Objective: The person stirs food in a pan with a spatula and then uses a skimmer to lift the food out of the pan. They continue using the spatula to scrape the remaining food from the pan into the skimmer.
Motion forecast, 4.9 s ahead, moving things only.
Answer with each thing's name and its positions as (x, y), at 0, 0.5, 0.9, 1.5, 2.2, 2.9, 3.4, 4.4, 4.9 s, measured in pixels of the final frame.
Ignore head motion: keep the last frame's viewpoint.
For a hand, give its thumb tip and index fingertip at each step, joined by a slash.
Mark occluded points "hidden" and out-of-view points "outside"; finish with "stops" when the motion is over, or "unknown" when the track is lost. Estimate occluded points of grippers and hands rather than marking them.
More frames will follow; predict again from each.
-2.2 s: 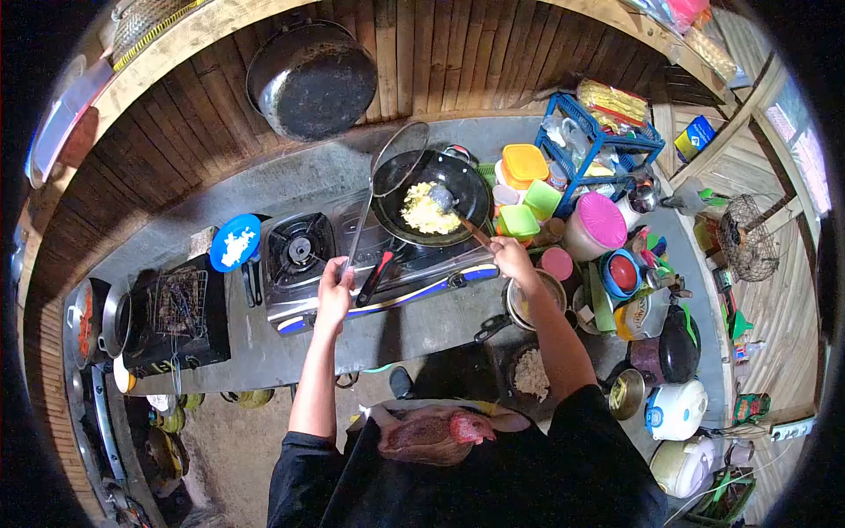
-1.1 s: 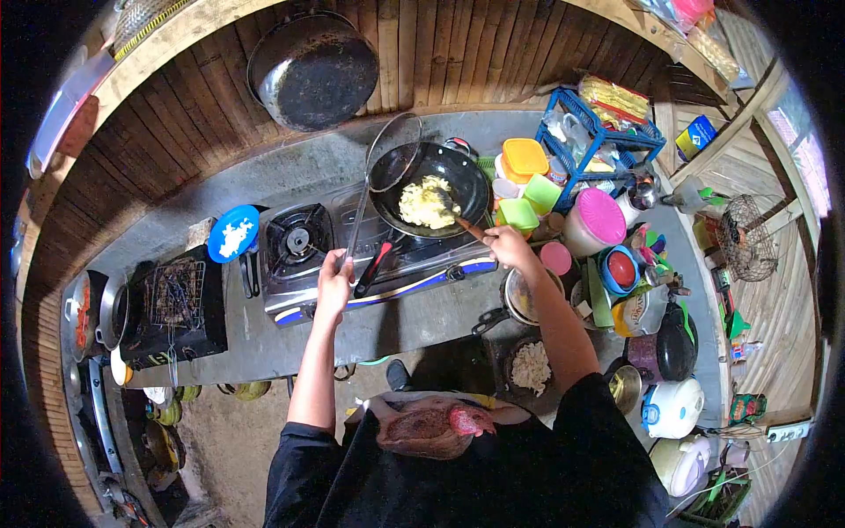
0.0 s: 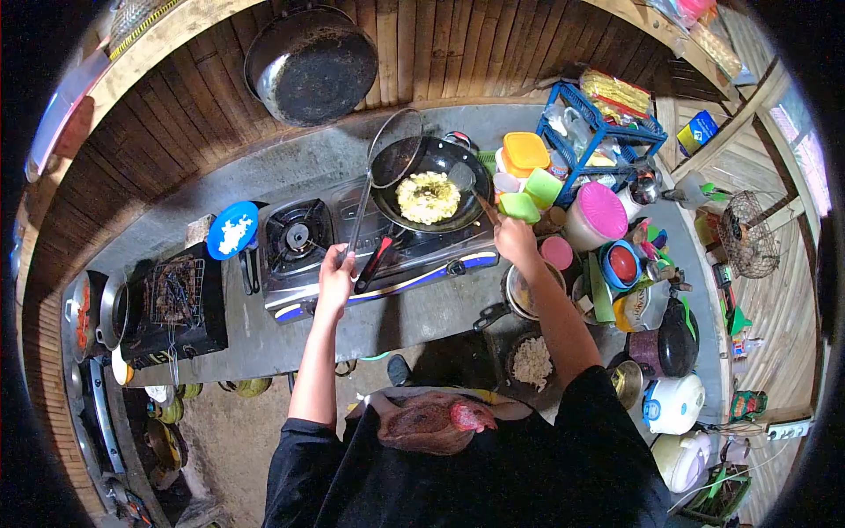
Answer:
metal spatula with wooden handle: (479, 199) (481, 195) (448, 218) (466, 205) (462, 217) (473, 196) (459, 197) (485, 194) (457, 199)
right hand: (499, 225)/(500, 217) (503, 222)/(504, 212) (483, 232)/(476, 228) (486, 221)/(487, 210) (492, 230)/(488, 223) (499, 224)/(498, 213) (485, 222)/(488, 214) (505, 220)/(510, 214) (487, 228)/(488, 216)

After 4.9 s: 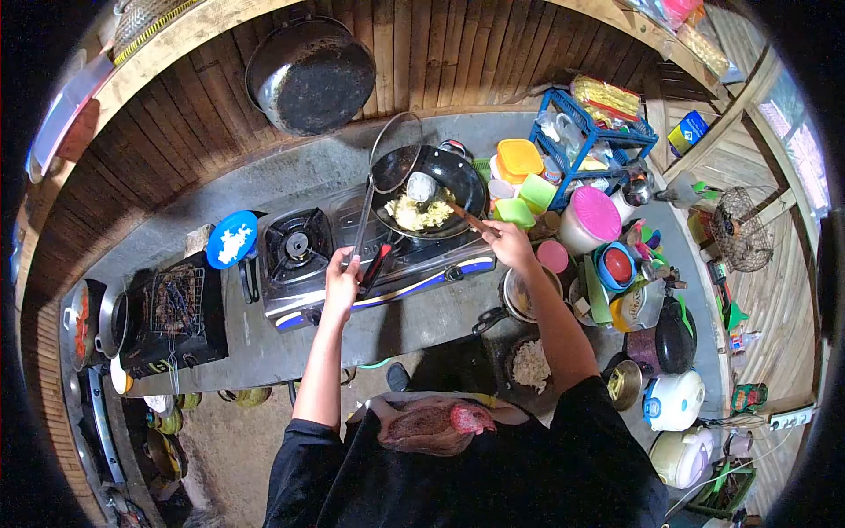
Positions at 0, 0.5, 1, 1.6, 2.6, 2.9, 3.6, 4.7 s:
metal spatula with wooden handle: (454, 207) (482, 195) (470, 198) (467, 192) (466, 219) (466, 197) (481, 201) (465, 217)
scrambled egg pieces: (420, 211) (434, 201) (421, 206) (425, 207) (428, 206) (422, 210) (422, 207) (423, 202)
right hand: (484, 235)/(485, 224) (504, 226)/(506, 213) (491, 225)/(492, 219) (492, 215)/(493, 205) (490, 235)/(488, 230) (496, 225)/(496, 215) (506, 223)/(506, 217) (512, 237)/(491, 219)

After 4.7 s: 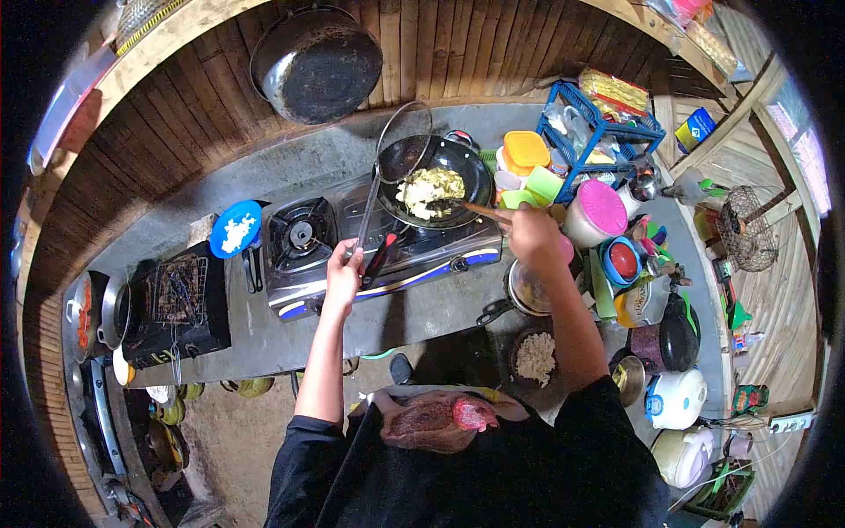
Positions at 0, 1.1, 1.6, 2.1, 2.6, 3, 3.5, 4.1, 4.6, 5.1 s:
metal spatula with wooden handle: (471, 207) (437, 206) (456, 189) (475, 207) (455, 212) (490, 186) (487, 191) (474, 205) stops
left hand: (361, 249)/(361, 243) (359, 248)/(359, 241) (360, 246)/(361, 239) (358, 244)/(359, 238) (359, 245)/(360, 239) (361, 247)/(361, 242) (368, 260)/(361, 254) (373, 275)/(355, 249) (356, 269)/(345, 244) (358, 267)/(347, 240)
right hand: (518, 228)/(497, 210) (479, 232)/(464, 215) (490, 218)/(475, 199) (517, 227)/(509, 214) (495, 237)/(497, 225) (507, 219)/(512, 209) (506, 228)/(511, 214) (502, 241)/(507, 222) stops

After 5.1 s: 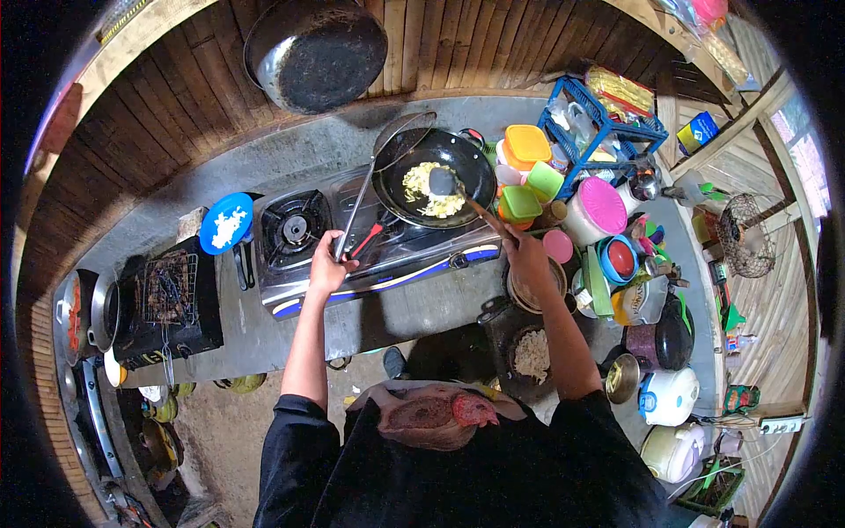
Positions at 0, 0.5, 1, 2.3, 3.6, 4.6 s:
metal spatula with wooden handle: (473, 205) (492, 187) (476, 188) (470, 194) (458, 183) (501, 186)
right hand: (506, 240)/(508, 225) (516, 229)/(521, 216) (506, 224)/(510, 214) (508, 227)/(507, 216) (484, 203)/(486, 201) (520, 213)/(523, 206)

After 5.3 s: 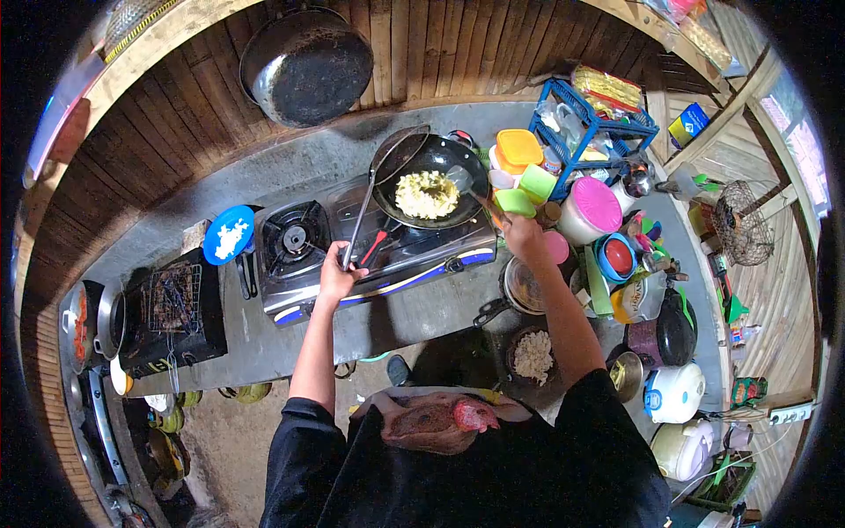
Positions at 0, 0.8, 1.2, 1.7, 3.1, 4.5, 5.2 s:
metal spatula with wooden handle: (479, 198) (462, 204) (452, 218) (470, 206) (460, 205) (454, 216) (484, 185)
right hand: (504, 223)/(507, 214) (481, 216)/(482, 210) (494, 241)/(493, 228) (500, 231)/(502, 221) (501, 221)/(495, 228) (490, 221)/(489, 231) (510, 217)/(510, 203)

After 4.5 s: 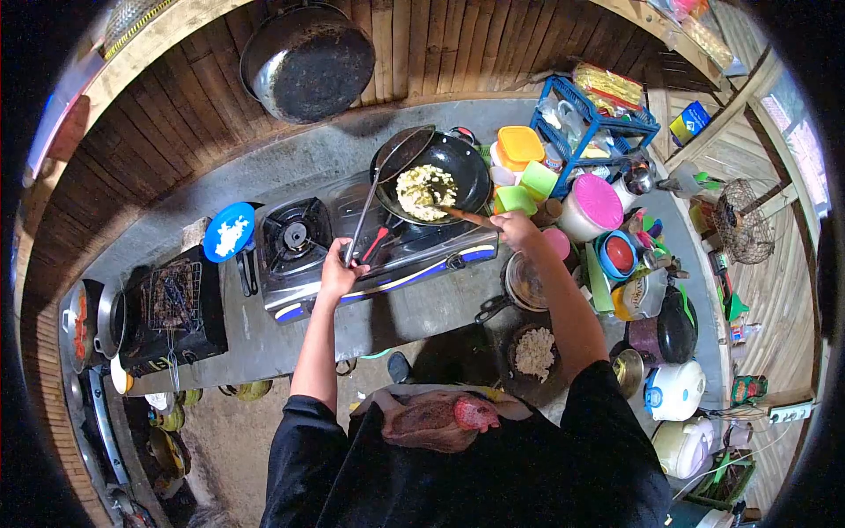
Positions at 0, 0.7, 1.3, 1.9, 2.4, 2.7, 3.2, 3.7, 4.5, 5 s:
metal spatula with wooden handle: (456, 213) (485, 181) (472, 184) (484, 212) (462, 203) (476, 209) (465, 196) (443, 198) (477, 206) (460, 207)
right hand: (492, 217)/(490, 227) (512, 214)/(512, 200) (499, 216)/(497, 197) (538, 251)/(524, 230) (502, 247)/(492, 221) (528, 243)/(515, 218) (498, 229)/(489, 207) (476, 231)/(466, 206) (526, 236)/(512, 216) (504, 245)/(491, 220)

